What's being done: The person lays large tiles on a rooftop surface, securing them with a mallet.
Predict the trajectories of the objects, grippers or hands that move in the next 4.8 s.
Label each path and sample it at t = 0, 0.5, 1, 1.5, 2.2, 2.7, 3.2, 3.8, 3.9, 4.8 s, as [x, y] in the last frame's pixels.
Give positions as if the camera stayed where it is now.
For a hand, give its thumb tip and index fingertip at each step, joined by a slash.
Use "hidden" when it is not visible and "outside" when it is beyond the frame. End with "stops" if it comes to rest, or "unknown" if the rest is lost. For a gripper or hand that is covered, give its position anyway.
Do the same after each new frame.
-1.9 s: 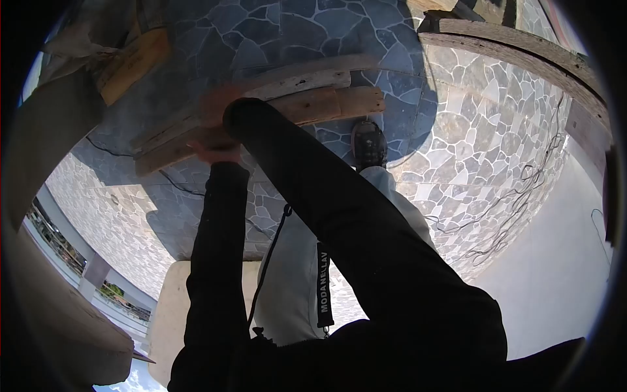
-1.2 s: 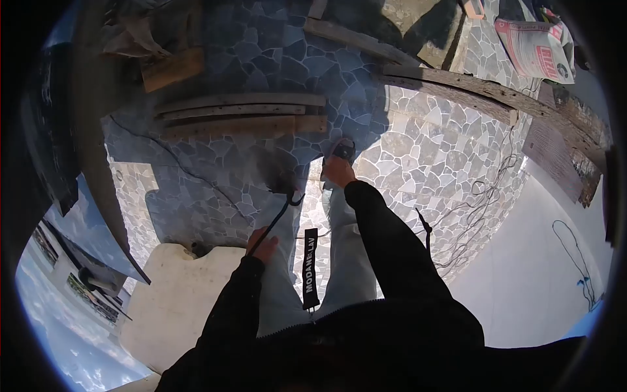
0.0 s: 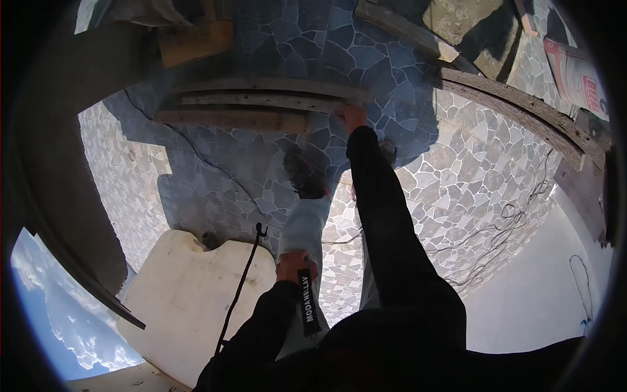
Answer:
weathered gray wooden plank: [263, 99] [265, 203] [249, 288] hidden hidden hidden hidden hidden hidden hidden
left hand: [311, 263]/[307, 256] [295, 274]/[294, 263] [218, 325]/[221, 308] [218, 342]/[225, 327] [48, 283]/[102, 232] unknown
right hand: [335, 116]/[338, 107] [353, 246]/[357, 222] [328, 332]/[356, 271] unknown

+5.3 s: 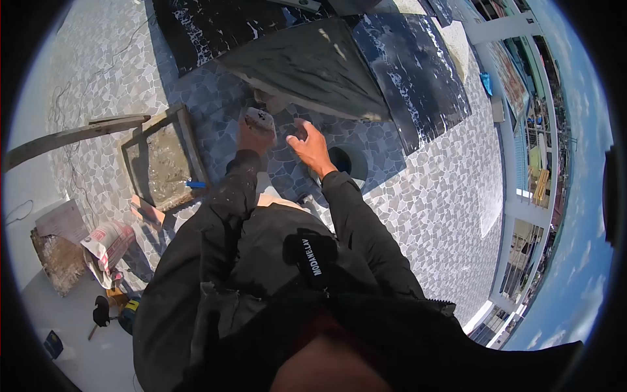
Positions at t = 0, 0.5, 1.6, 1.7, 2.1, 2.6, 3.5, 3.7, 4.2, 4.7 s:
weathered gray wooden plank: [259, 122] [217, 84] [228, 98] [241, 105] [293, 129] [333, 153] [333, 140] [340, 144] [376, 185] [362, 182]
left hand: [273, 130]/[249, 111] [227, 83]/[211, 76] [240, 99]/[219, 86] [252, 109]/[233, 91] [302, 137]/[294, 115] [336, 163]/[336, 139] [199, 171]/[197, 165] [204, 170]/[203, 167] [208, 182]/[208, 177] [224, 218]/[221, 214]
right hand: [291, 139]/[297, 123] [329, 246]/[326, 248] [325, 225]/[322, 224] [326, 228]/[324, 228] [339, 227]/[336, 229] [343, 165]/[356, 146] [335, 144]/[346, 144] [345, 146]/[353, 145] [393, 207]/[389, 207] [358, 221]/[354, 219]

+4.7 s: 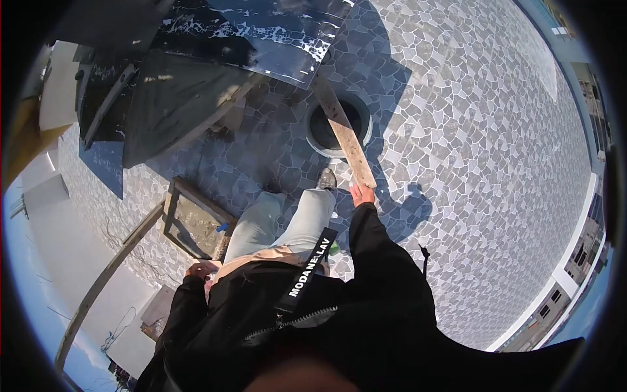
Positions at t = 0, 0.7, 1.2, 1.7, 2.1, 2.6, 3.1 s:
weathered gray wooden plank: [345, 134] [280, 136] [246, 131] stops
rubber mallet with wooden handle: hidden hidden hidden [67, 96] [76, 87] [49, 104] [173, 12]
left hand: [207, 266]/[207, 263] [208, 250]/[212, 246] [105, 198]/[107, 196] [75, 121]/[76, 121] [81, 104]/[81, 103] [65, 121]/[69, 126] [118, 160]/[124, 154]
right hand: [363, 184]/[362, 181] [263, 171]/[270, 177] [152, 174]/[157, 168] [173, 190]/[184, 192] [156, 201]/[168, 206] [89, 138]/[96, 139] [182, 32]/[193, 25]

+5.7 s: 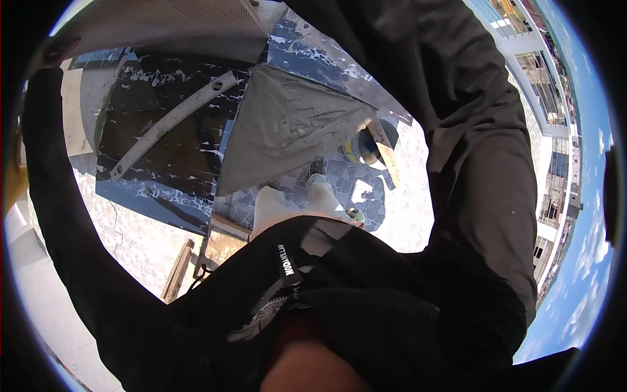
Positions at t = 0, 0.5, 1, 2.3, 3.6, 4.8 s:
large black marble-patterned tile: hidden [125, 30] [172, 106] [326, 168] [325, 184] [322, 182]

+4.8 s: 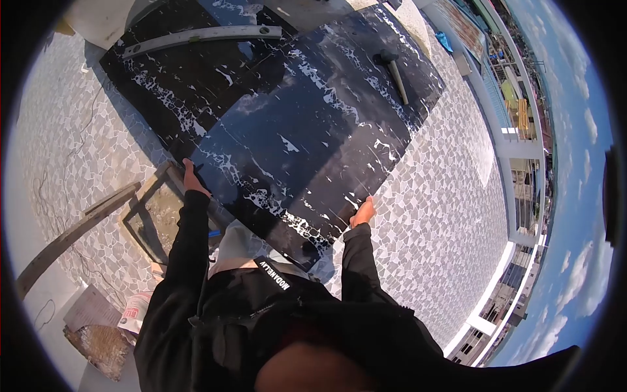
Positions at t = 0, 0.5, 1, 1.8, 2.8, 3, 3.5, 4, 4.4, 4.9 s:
rubber mallet with wooden handle: [395, 73] [395, 73] [395, 73] [395, 73] [393, 75] [382, 67] [333, 56] [307, 69] [310, 73] [334, 100]
large black marble-patterned tile: [299, 157] [323, 182] [341, 190] [338, 176] [314, 167] [308, 165] [305, 167] [300, 164] [296, 172] [303, 178]
left hand: [185, 157]/[200, 157] [268, 229]/[284, 231] [293, 243]/[299, 240] [281, 244]/[286, 242] [280, 245]/[278, 249] [286, 243]/[281, 250] [287, 244]/[279, 254] stops
right hand: [370, 197]/[366, 196] [373, 195]/[362, 195] [375, 196]/[359, 196] [407, 148]/[399, 151] [414, 107]/[415, 109] [392, 81]/[400, 79] [366, 73]/[365, 75] [337, 81]/[337, 85] [344, 85]/[343, 90] [367, 116]/[365, 119]

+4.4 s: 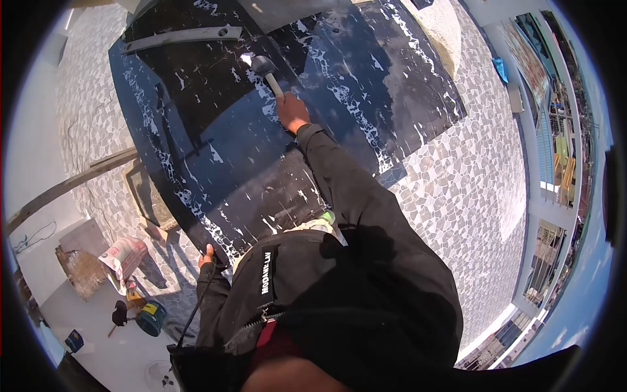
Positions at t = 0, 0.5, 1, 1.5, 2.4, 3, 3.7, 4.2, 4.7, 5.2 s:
rubber mallet with wooden handle: [269, 77] [288, 111] [304, 130] [306, 140] [293, 109] [276, 85] [269, 81] [312, 143] [313, 141] [295, 110]
large black marble-patterned tile: [250, 176] [257, 184] [258, 189] [257, 190] [252, 182] [250, 179] [249, 181] [262, 193] [263, 191] [254, 177]
left hand: [210, 245]/[211, 248] [211, 244]/[209, 248] [210, 244]/[206, 253] [211, 244]/[201, 255] [217, 247]/[212, 245] [217, 247]/[212, 244] [217, 247]/[213, 244] [216, 247]/[207, 248] [217, 245]/[210, 245] [218, 247]/[214, 246]
right hand: [280, 97]/[285, 102] [303, 137]/[306, 139] [320, 156]/[321, 161] [322, 166]/[324, 170] [306, 133]/[308, 137] [284, 111]/[286, 107] [281, 103]/[285, 105] [325, 173]/[327, 174] [328, 170]/[327, 172] [308, 138]/[309, 139]

